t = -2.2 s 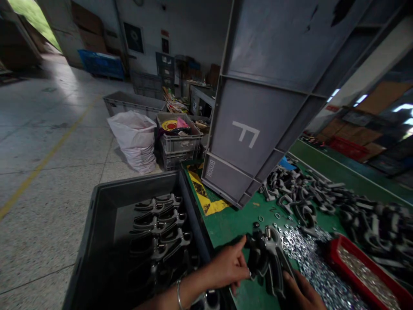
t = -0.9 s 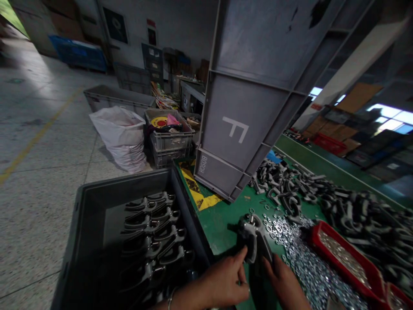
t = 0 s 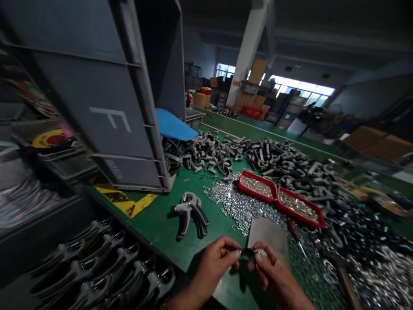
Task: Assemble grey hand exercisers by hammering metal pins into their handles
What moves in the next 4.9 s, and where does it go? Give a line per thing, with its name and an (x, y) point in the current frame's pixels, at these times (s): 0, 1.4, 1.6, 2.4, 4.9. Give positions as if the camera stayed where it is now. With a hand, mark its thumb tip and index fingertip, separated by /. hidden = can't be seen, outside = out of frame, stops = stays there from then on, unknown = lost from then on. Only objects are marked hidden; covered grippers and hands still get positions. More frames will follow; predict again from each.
grey forked exerciser handle: hidden hidden (210, 156) (292, 280) hidden
metal spring with black adjusting screw: (253, 253) hidden hidden (275, 258) hidden
left hand: (242, 253)/(239, 250) (207, 163)/(206, 162) (216, 163)/(217, 156) (299, 282)/(291, 275) unknown

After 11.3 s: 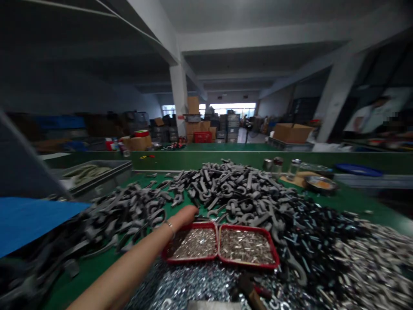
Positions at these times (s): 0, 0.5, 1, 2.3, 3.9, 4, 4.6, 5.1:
grey hooked exerciser handle: hidden (194, 204) outside outside hidden hidden outside outside
left hand: (195, 216)/(197, 217) (191, 200)/(201, 199) outside outside unknown

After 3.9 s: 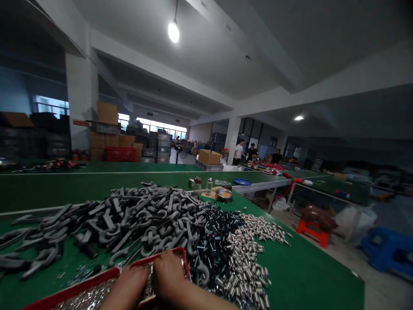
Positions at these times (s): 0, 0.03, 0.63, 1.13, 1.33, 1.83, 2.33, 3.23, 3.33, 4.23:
right hand: (155, 279)/(156, 269) (155, 278)/(155, 268) outside outside outside outside outside outside outside outside

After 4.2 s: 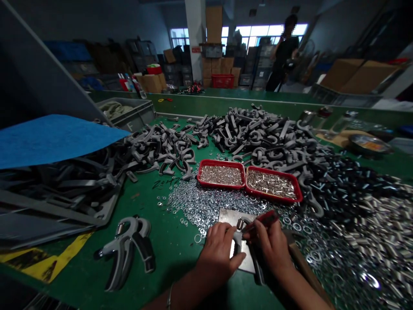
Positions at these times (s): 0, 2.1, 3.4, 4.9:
grey forked exerciser handle: (236, 245) (235, 255) (233, 250) (234, 247)
red-handled screwdriver: (261, 221) (258, 193) (266, 210) (266, 210)
right hand: (255, 223)/(257, 223) (246, 193)/(248, 197) (252, 239)/(248, 241) unknown

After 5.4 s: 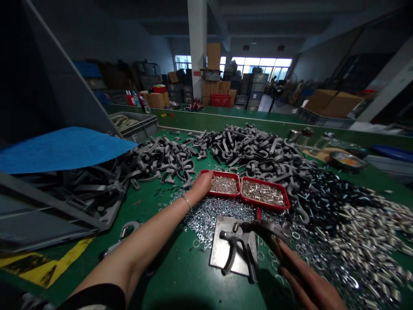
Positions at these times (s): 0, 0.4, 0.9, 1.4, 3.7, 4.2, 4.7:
grey forked exerciser handle: (230, 251) (230, 251) (231, 252) (229, 255) hidden hidden (126, 263)
grey hooked exerciser handle: (248, 253) (248, 253) (251, 255) (250, 255) hidden (147, 254) (147, 254)
wooden-handled claw hammer: (274, 242) (255, 245) (286, 247) (287, 250) (268, 265) stops
grey forked exerciser handle: hidden hidden hidden hidden (189, 169) (156, 179) (196, 244)
left hand: (214, 181)/(214, 180) (225, 206)/(230, 206) (241, 220)/(242, 225) (243, 224)/(241, 229) (191, 182)/(192, 185) (173, 187)/(172, 182) (184, 241)/(192, 236)
right hand: (286, 278)/(275, 245) (273, 271)/(262, 242) (292, 263)/(287, 251) (290, 263)/(283, 249) (316, 288)/(304, 275) unknown

